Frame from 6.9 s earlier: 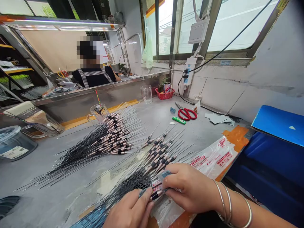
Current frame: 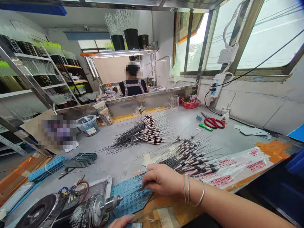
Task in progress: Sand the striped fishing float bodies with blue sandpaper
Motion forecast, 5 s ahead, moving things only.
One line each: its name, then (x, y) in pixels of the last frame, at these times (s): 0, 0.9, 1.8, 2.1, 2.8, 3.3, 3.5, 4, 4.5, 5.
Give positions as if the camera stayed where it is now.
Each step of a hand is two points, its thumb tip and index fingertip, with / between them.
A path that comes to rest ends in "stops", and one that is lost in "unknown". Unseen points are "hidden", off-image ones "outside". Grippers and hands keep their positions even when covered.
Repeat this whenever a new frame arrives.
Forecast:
folded blue sandpaper: hidden hidden hidden hidden (181, 171) (181, 173) (182, 172) (185, 170) (189, 169) (190, 168)
small blue-grey sandpaper piece: hidden (123, 182) (144, 190) (151, 188) (162, 181) (169, 178) (171, 177) (175, 176) (177, 174) (179, 175)
right hand: (145, 189)/(142, 188) (154, 184)/(150, 184) (177, 174)/(172, 175) (173, 176)/(171, 177) (183, 175)/(177, 174) (183, 174)/(177, 173) (184, 173)/(179, 173) (186, 171)/(182, 170) (191, 171)/(185, 170) (192, 171)/(184, 168)

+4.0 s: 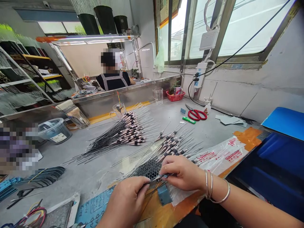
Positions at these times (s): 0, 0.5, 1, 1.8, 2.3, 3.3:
folded blue sandpaper: (164, 176) (167, 175) (169, 173) (169, 176) (173, 172) (179, 168)
striped fishing float: (158, 178) (160, 177) (161, 176) (162, 177) (165, 175) (174, 171)
small blue-grey sandpaper piece: (153, 184) (156, 182) (158, 181) (160, 182) (163, 179) hidden
left hand: (145, 185)/(151, 185) (147, 183)/(153, 182) (148, 184)/(155, 182) (153, 183)/(159, 181) (157, 181)/(163, 180) (171, 173)/(177, 172)
right hand: (165, 178)/(160, 177) (169, 176)/(163, 176) (171, 176)/(163, 173) (170, 178)/(162, 177) (178, 173)/(169, 173) (185, 169)/(178, 171)

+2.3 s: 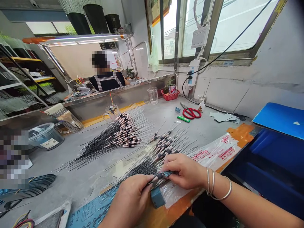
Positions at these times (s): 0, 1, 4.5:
folded blue sandpaper: (166, 174) (172, 170) (164, 161)
striped fishing float: (158, 177) (167, 173) (161, 173)
left hand: (150, 185)/(156, 182) (164, 176)/(170, 174) unknown
right hand: (171, 175)/(162, 176) (178, 171)/(171, 172) (166, 172)/(164, 172)

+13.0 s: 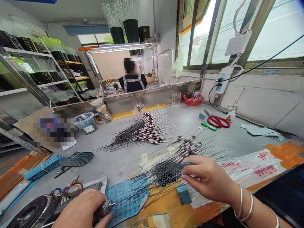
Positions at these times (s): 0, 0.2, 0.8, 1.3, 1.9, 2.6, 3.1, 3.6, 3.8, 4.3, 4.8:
folded blue sandpaper: (185, 165) (183, 167) (183, 180) (202, 165) (197, 162) stops
striped fishing float: hidden hidden (181, 179) (190, 168) (190, 174) stops
right hand: (185, 173)/(187, 179) (182, 175)/(185, 182) (188, 201)/(184, 193) (207, 176)/(198, 174) (202, 173)/(199, 174) (202, 173)/(200, 175) stops

